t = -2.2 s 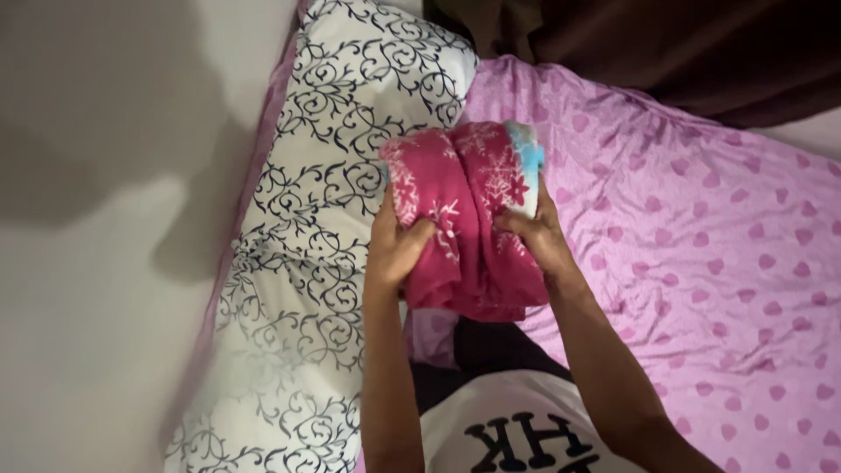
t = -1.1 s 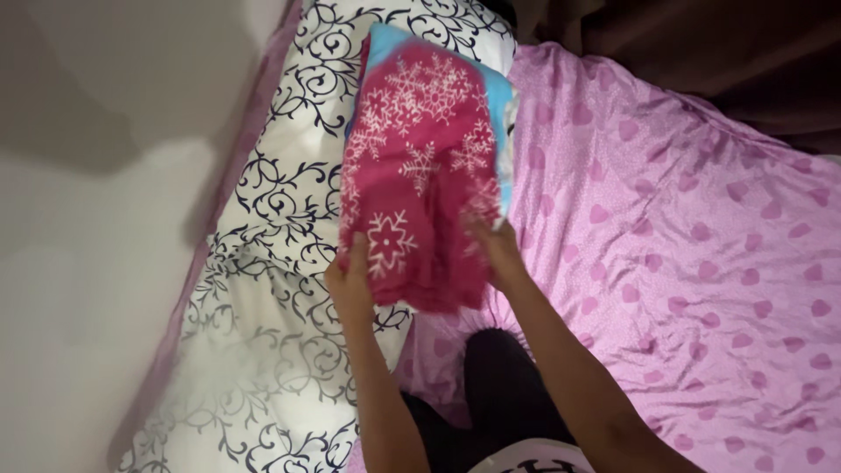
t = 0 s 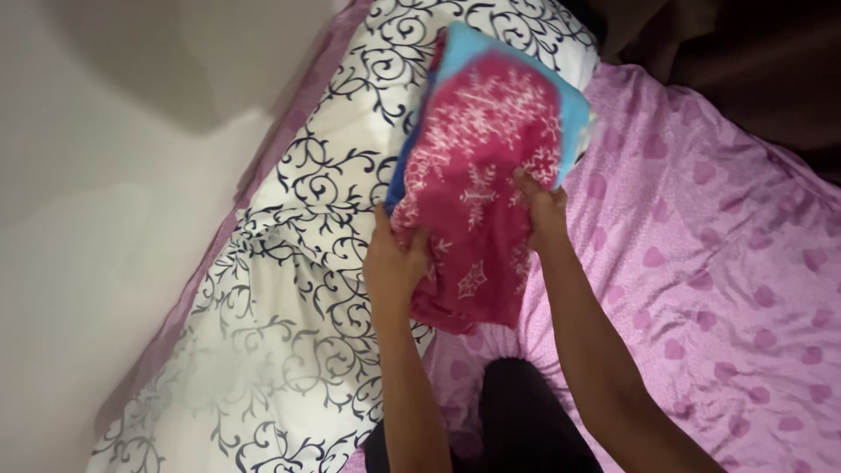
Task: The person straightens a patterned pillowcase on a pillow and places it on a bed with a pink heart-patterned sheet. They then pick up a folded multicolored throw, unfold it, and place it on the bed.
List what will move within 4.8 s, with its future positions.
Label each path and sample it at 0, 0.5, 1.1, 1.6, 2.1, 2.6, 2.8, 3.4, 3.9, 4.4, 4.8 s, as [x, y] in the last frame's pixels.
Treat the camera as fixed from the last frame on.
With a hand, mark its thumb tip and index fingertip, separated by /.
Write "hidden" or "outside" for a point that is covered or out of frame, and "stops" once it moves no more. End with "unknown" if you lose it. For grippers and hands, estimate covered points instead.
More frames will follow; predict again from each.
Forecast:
folded pink and blue snowflake throw: [481, 177] [517, 128] [483, 154] [481, 163] [493, 159] [573, 243] [539, 266] [495, 205] [511, 185] [482, 157] [499, 154]
left hand: [419, 230]/[380, 203] [440, 208]/[430, 151] [404, 222]/[395, 223] [430, 250]/[381, 229] [479, 267]/[437, 250] [436, 240]/[480, 214] [424, 221]/[472, 195] [376, 285]/[405, 270] [414, 288]/[395, 249] [417, 232]/[384, 223] [446, 252]/[426, 270]
right hand: [519, 175]/[528, 168] [559, 137]/[581, 117] [531, 241]/[509, 237] [511, 282]/[492, 279] [518, 304]/[471, 294] [608, 273]/[611, 238] [631, 269]/[633, 231] [574, 211]/[588, 199] [611, 155]/[631, 122] [501, 230]/[517, 242] [517, 239]/[507, 236]

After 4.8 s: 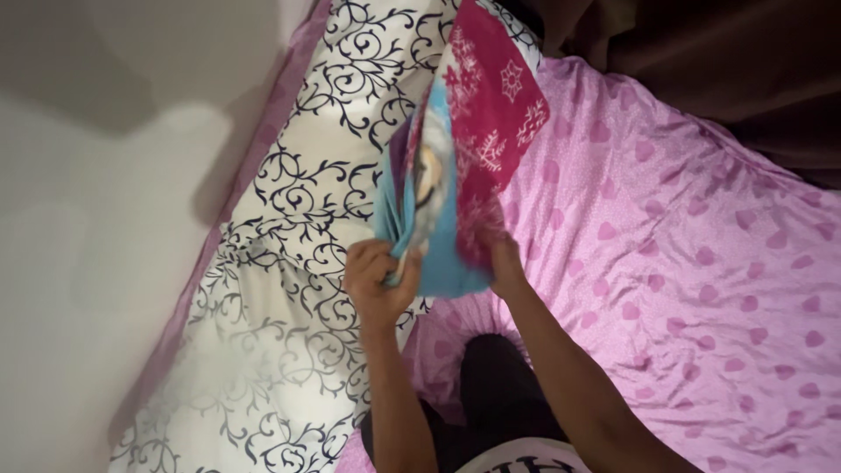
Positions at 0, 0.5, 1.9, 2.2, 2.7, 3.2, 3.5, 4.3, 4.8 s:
folded pink and blue snowflake throw: [457, 158] [473, 172] [514, 202] [507, 208] [519, 202] [540, 198] [493, 181] [457, 165] [450, 160]
left hand: [414, 252]/[398, 270] [451, 226]/[434, 210] [510, 162]/[485, 123] [453, 120]/[421, 94] [544, 194]/[499, 134] [516, 268]/[475, 223] [425, 242]/[399, 208] [365, 246]/[361, 248] [387, 262]/[353, 231]
right hand: [483, 231]/[475, 229] [476, 252]/[503, 225] [524, 180]/[530, 169] [527, 213]/[533, 199] [533, 178]/[541, 170] [574, 167]/[582, 174] [509, 133]/[523, 132] [415, 198]/[427, 167] [386, 248]/[421, 190]

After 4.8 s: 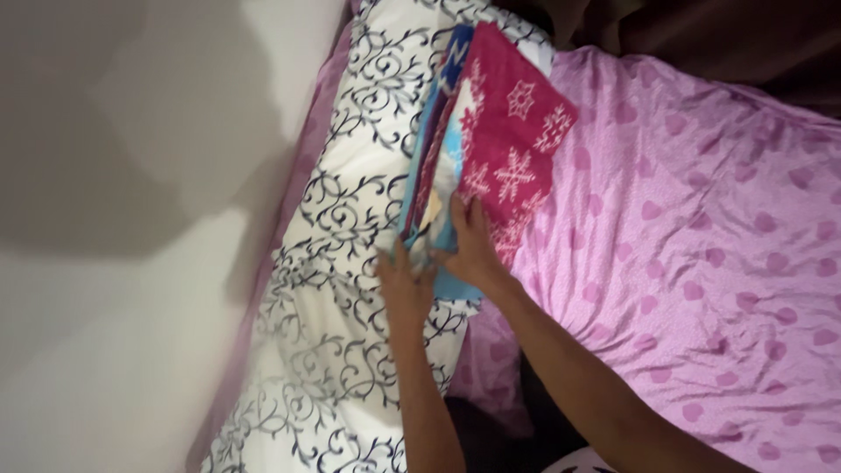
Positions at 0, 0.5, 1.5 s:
folded pink and blue snowflake throw: [482, 158] [481, 172] [505, 203]
left hand: [432, 267]/[396, 240] [435, 312]/[424, 282] [493, 402]/[500, 370]
right hand: [429, 254]/[456, 193] [438, 260]/[463, 209] [501, 398]/[486, 350]

